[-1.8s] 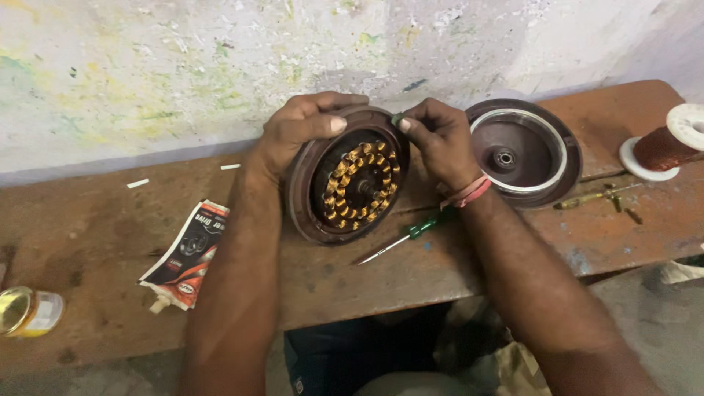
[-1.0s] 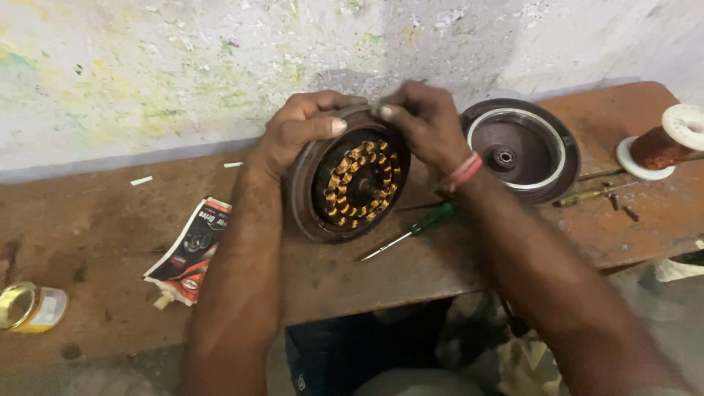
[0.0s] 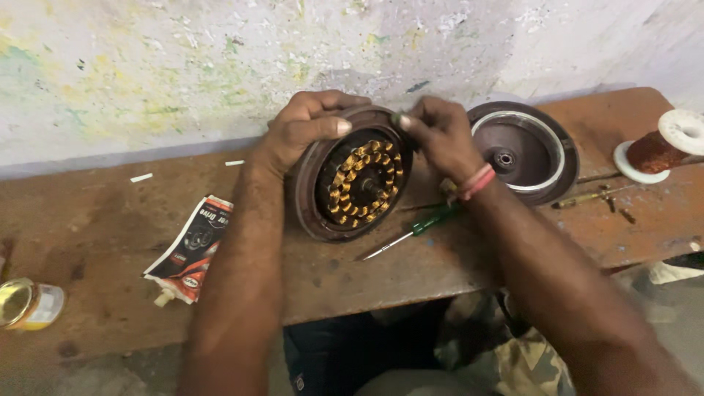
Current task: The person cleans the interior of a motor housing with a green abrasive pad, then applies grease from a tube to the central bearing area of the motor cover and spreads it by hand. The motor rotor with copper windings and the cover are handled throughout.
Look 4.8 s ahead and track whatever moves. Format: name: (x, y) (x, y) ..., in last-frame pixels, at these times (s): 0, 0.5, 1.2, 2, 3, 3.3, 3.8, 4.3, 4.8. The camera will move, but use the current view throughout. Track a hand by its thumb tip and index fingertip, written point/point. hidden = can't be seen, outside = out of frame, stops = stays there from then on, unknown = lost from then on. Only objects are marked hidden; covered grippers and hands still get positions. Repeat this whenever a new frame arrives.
round motor housing with copper windings: (354, 176) (354, 174) (355, 174) (352, 174) (362, 181) (363, 182) (366, 181) (369, 181) (372, 179)
small green abrasive piece: (397, 118) (406, 123) (376, 103) (393, 113) (411, 125) (363, 111) (392, 115) (451, 127) hidden
left hand: (345, 130)/(368, 108) (344, 129)/(367, 107) (341, 127)/(365, 105) (337, 129)/(362, 106) (361, 111)/(370, 133) (358, 102)/(374, 128) (369, 107)/(376, 127) (371, 108)/(365, 139) (366, 105)/(377, 129)
right hand: (398, 118)/(405, 128) (404, 121)/(407, 129) (382, 105)/(388, 111) (392, 112)/(399, 120) (414, 129)/(417, 139) (379, 117)/(386, 113) (400, 115)/(401, 119) (462, 131)/(462, 132) (641, 204)/(644, 199)

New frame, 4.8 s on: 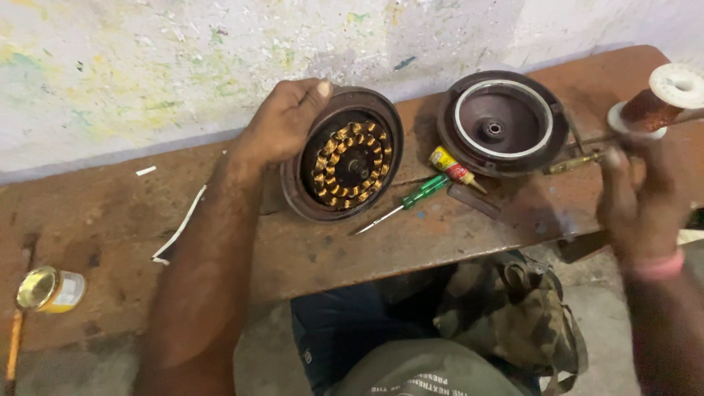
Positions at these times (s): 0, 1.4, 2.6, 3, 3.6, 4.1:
camouflage cloth: (508, 319) (488, 193) (433, 215) (430, 212) (419, 218) (568, 285)
right hand: (614, 162)/(617, 156) (493, 125)/(506, 96) (376, 94)/(384, 93) (385, 104)/(393, 101) (379, 107)/(390, 104) (588, 227)/(582, 215)

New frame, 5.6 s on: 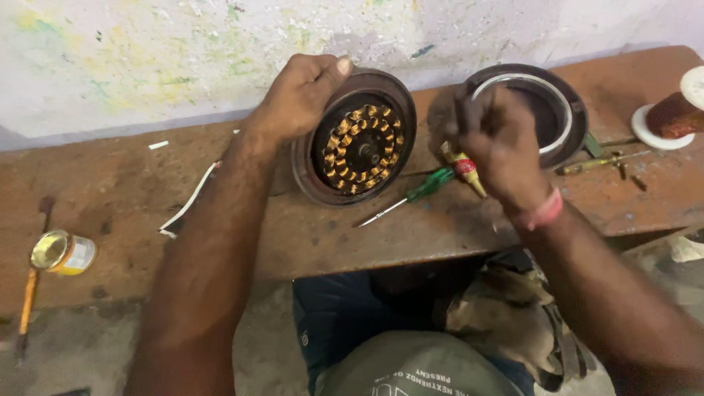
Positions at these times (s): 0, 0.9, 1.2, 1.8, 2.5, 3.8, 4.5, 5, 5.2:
green abrasive strip with brown back: (462, 113) (380, 65) (391, 74) (383, 66) (397, 79) (363, 60) (363, 59) (356, 58) (395, 72)
left hand: (350, 59)/(346, 94) (349, 59)/(351, 89) (348, 68)/(358, 82) (353, 64)/(358, 82) (353, 64)/(358, 81) (353, 60)/(353, 83) (354, 62)/(358, 82) stops
right hand: (459, 134)/(469, 129) (392, 67)/(395, 67) (394, 72)/(401, 76) (392, 70)/(399, 75) (398, 78)/(409, 82) (375, 64)/(386, 69) (375, 65)/(384, 69) (371, 66)/(379, 69) (392, 68)/(402, 78)

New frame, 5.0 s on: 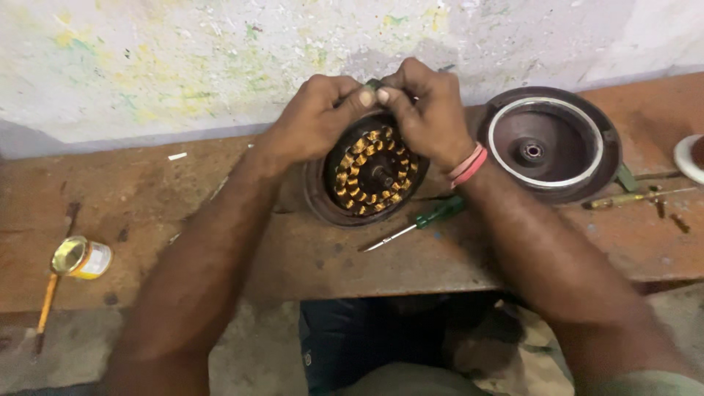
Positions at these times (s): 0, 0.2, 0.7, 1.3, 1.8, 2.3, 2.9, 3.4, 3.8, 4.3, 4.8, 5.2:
green abrasive strip with brown back: (373, 86) (413, 100) (403, 94) (413, 99) (399, 89) (453, 53) (417, 86) (401, 88) (373, 67) (355, 86) (356, 100) (368, 105)
left hand: (376, 94)/(373, 110) (375, 95)/(375, 111) (374, 95)/(377, 108) (377, 96)/(378, 110) (377, 99)/(378, 111) (364, 98)/(375, 108) (386, 107)/(378, 83) (380, 83)/(369, 99) (354, 73)/(347, 85) (351, 118)/(342, 114) (340, 100)/(358, 85) (361, 104)/(355, 97)
right hand: (389, 92)/(397, 96) (411, 94)/(421, 105) (410, 98)/(417, 103) (415, 98)/(424, 107) (406, 96)/(415, 101) (456, 55)/(455, 52) (430, 91)/(429, 83) (455, 66)/(441, 75) (421, 96)/(409, 103) (416, 100)/(403, 100) (414, 103)/(403, 100) (418, 96)/(400, 101)

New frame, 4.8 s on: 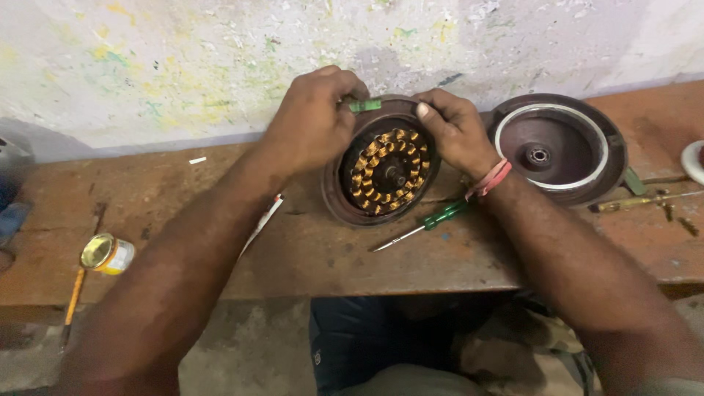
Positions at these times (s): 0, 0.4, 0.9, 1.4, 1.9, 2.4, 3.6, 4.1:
green abrasive strip with brown back: (364, 106) (375, 111) (338, 73) (345, 116) hidden hidden hidden hidden
left hand: (348, 106)/(366, 92) (368, 110)/(363, 103) (322, 73)/(329, 54) (358, 120)/(345, 113) (375, 106)/(365, 107) (392, 104)/(383, 105) (353, 116)/(348, 118) (364, 110)/(355, 114)
right hand: (420, 109)/(409, 107) (423, 103)/(406, 107) (419, 106)/(405, 105) (417, 103)/(407, 115) (409, 104)/(408, 117) (407, 104)/(403, 115) stops

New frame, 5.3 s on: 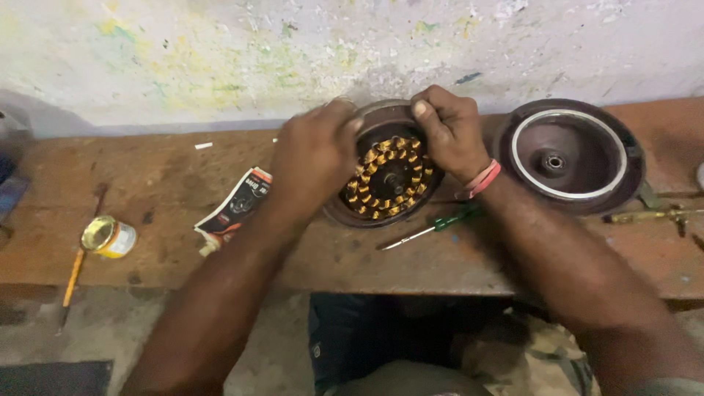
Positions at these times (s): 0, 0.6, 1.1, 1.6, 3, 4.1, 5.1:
round motor housing with copper windings: (384, 166) (385, 166) (385, 166) (387, 167) (386, 164) (388, 158) (402, 156)
black, red and white grease pouch: (238, 207) (238, 207) (238, 207) (238, 207) (238, 207) (238, 207) (238, 224)
left hand: (359, 120)/(354, 122) (343, 128)/(335, 130) (367, 116)/(364, 114) (397, 105)/(392, 103) (342, 143)/(341, 124) (239, 179)/(227, 175) (253, 226)/(222, 189)
right hand: (418, 103)/(416, 112) (418, 104)/(416, 113) (422, 104)/(419, 114) (420, 102)/(413, 109) (428, 105)/(425, 117) (436, 100)/(422, 96) (444, 99)/(440, 104)

